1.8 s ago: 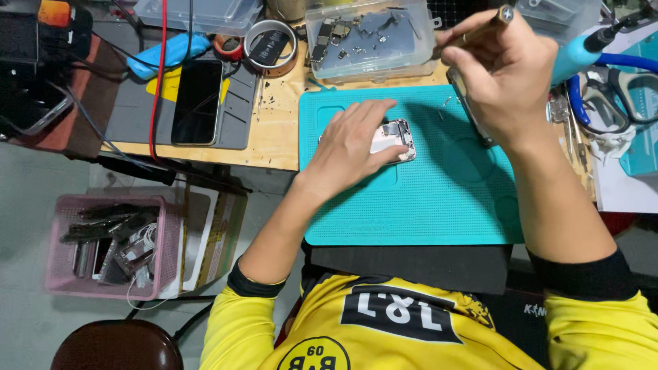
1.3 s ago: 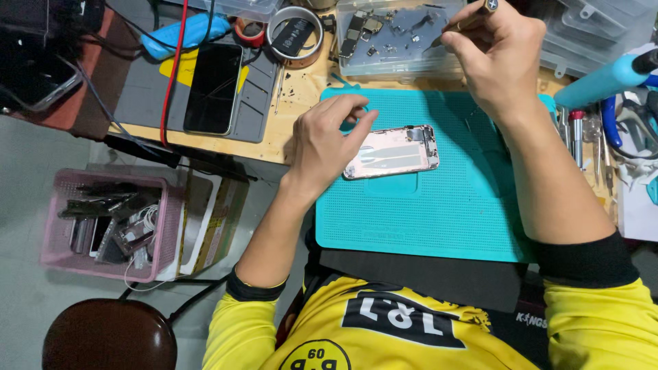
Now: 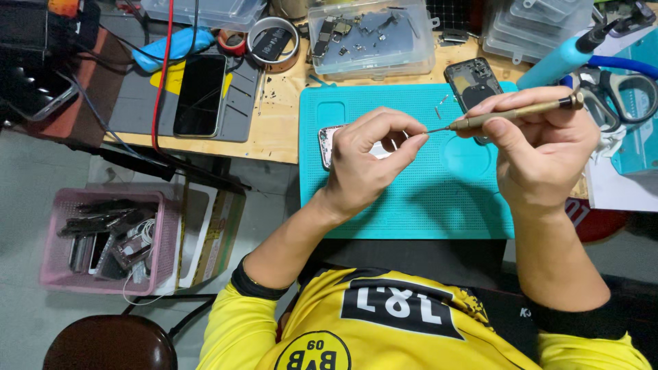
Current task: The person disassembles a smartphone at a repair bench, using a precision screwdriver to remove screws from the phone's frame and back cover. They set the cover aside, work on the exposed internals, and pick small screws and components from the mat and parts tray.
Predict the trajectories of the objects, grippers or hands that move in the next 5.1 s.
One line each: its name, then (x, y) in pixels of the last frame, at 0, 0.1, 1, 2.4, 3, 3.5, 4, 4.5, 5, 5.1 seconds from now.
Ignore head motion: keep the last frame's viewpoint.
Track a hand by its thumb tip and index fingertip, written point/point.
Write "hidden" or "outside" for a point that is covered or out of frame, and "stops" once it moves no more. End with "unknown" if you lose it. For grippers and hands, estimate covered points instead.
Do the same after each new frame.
gold precision screwdriver: (509, 114) (510, 114) (492, 129) (449, 110) (443, 111) (438, 111) (423, 114) (413, 107) (411, 100) (417, 100)
left hand: (420, 137)/(420, 131) (419, 137)/(420, 131) (418, 140)/(415, 137) (383, 160)/(376, 110) (383, 159)/(384, 111) (383, 158)/(383, 109) (383, 161)/(382, 115) (383, 163)/(376, 120) stops
right hand: (490, 119)/(507, 105) (491, 119)/(508, 103) (461, 130)/(476, 121) (439, 118)/(461, 88) (435, 118)/(463, 81) (427, 118)/(450, 87) (416, 116)/(421, 87) (413, 100)/(415, 74) (414, 108)/(402, 70) (406, 100)/(414, 66)

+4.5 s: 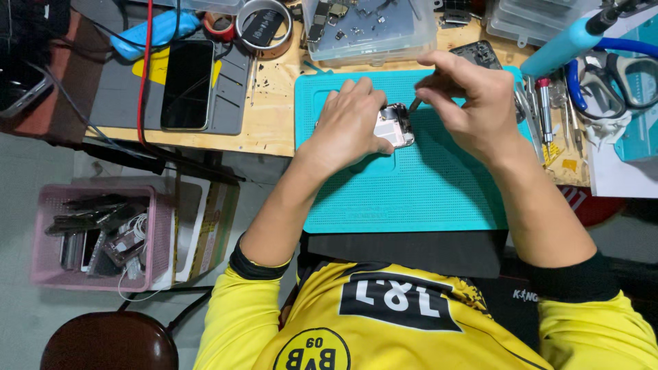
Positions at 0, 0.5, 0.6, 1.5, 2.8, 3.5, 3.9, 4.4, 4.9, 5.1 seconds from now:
gold precision screwdriver: (422, 96) (420, 88) (425, 88) (421, 85) (426, 85) (474, 25) outside outside (444, 31) (450, 39)
left hand: (387, 155)/(380, 109) (388, 153)/(378, 112) (388, 154)/(379, 111) (388, 153)/(379, 109) (387, 149)/(380, 107) (388, 146)/(382, 99) (387, 136)/(377, 86) (375, 127)/(368, 89) (385, 95)/(379, 77) (389, 102)/(382, 87)
right hand: (420, 88)/(424, 60) (422, 97)/(411, 56) (413, 88)/(422, 51) (414, 98)/(417, 57) (415, 103)/(427, 50) (453, 38)/(462, 15) outside outside (440, 41)/(444, 13) (445, 51)/(449, 22)

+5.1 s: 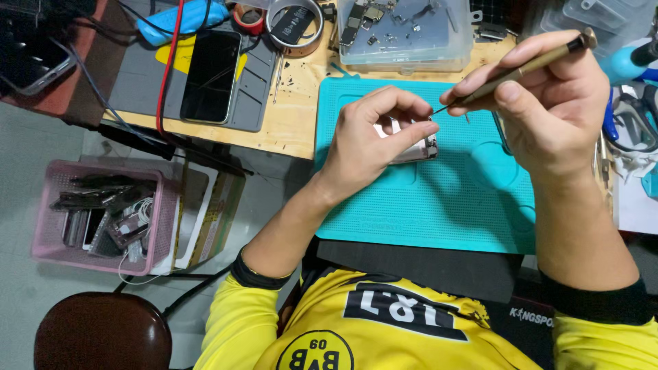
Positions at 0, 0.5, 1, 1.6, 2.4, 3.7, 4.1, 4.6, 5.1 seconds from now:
gold precision screwdriver: (514, 74) (512, 83) (511, 90) (506, 96) (493, 0) (492, 7) (540, 57) (559, 90) (560, 57)
left hand: (432, 129)/(425, 112) (430, 126)/(425, 118) (429, 127)/(426, 119) (431, 127)/(425, 121) (415, 20)/(416, 23) (409, 52)/(408, 30) (461, 110)/(454, 95) (472, 133)/(471, 127) (416, 61)/(412, 58)
right hand: (506, 86)/(515, 55) (500, 93)/(512, 67) (497, 100)/(507, 75) (483, 104)/(495, 85) (483, 0)/outside (491, 3)/outside (554, 40)/(541, 56) (566, 79)/(554, 87) (559, 51)/(562, 47)

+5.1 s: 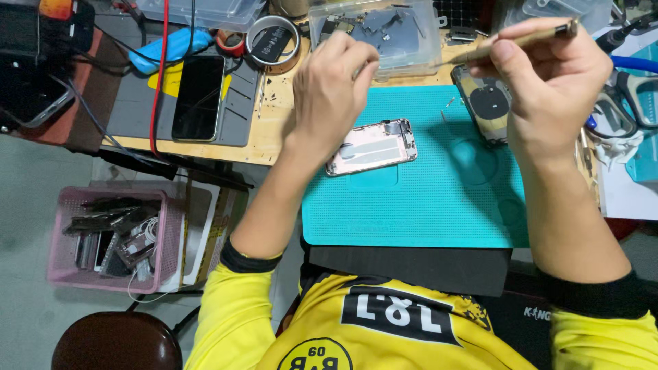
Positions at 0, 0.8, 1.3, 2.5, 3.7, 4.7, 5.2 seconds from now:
gold precision screwdriver: (504, 46) (437, 5) (436, 7) (413, 14) (450, 15) (474, 31) (480, 39)
left hand: (377, 62)/(372, 60) (380, 18)/(372, 8) outside (345, 47)/(343, 42) (364, 29)/(370, 23) (385, 41)/(378, 21) (392, 19)/(373, 8)
right hand: (502, 40)/(504, 37) (431, 2)/outside (427, 6)/(429, 0) (407, 16)/(405, 8) (443, 10)/(447, 6) (468, 30)/(470, 23) (476, 41)/(477, 33)

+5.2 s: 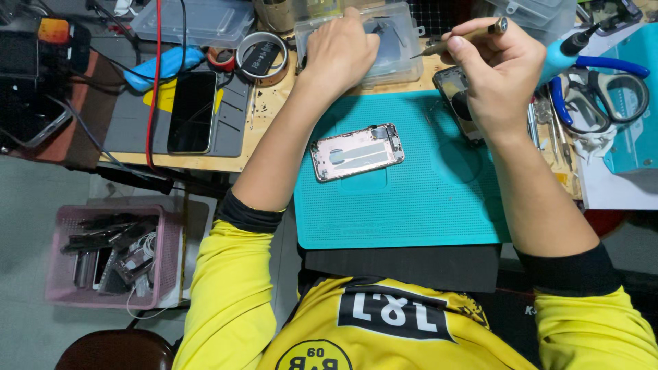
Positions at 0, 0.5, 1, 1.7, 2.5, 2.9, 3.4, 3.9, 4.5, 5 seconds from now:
gold precision screwdriver: (461, 39) (456, 43) (458, 44) (471, 104) (477, 125) (475, 128) (463, 129) (415, 130) (410, 129) (430, 112)
left hand: (377, 24)/(358, 15) (366, 28)/(362, 17) (374, 27)/(363, 14) (407, 106)/(396, 90) (421, 144)/(426, 133) (418, 144)/(421, 137) (409, 141)/(409, 134) (385, 157)/(380, 137) (385, 164)/(384, 143) (382, 156)/(385, 103)
right hand: (457, 41)/(457, 33) (450, 45)/(451, 34) (461, 36)/(456, 41) (437, 113)/(438, 106) (439, 139)/(444, 133) (436, 139)/(439, 134) (428, 136)/(431, 133) (408, 142)/(402, 132) (408, 141)/(401, 131) (415, 124)/(420, 121)

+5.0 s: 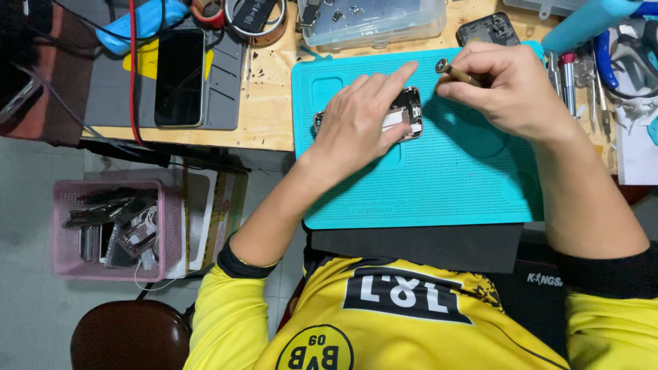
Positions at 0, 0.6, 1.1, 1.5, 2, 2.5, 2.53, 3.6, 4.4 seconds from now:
gold precision screwdriver: (463, 77) (473, 50) (461, 73) (446, 81) (444, 78) (442, 80) (442, 80) (438, 74) (430, 89)
rose-gold phone housing: (370, 119) (388, 119) (400, 130) (399, 134) (401, 132) (399, 134) (399, 134) (369, 116) (365, 116)
left hand: (405, 129)/(412, 67) (403, 81)/(407, 54) (407, 90)/(414, 67) (410, 94)/(415, 74) (411, 90)/(412, 71) (409, 93)/(410, 73) (409, 94)/(410, 74) (394, 98)/(384, 61) (394, 134)/(401, 80)
right hand: (443, 92)/(450, 87) (446, 69)/(463, 80) (444, 83)/(446, 79) (439, 90)/(442, 78) (436, 83)/(439, 73) (434, 84)/(437, 75) (434, 84)/(436, 75) (422, 98)/(431, 100) (418, 112)/(425, 111)

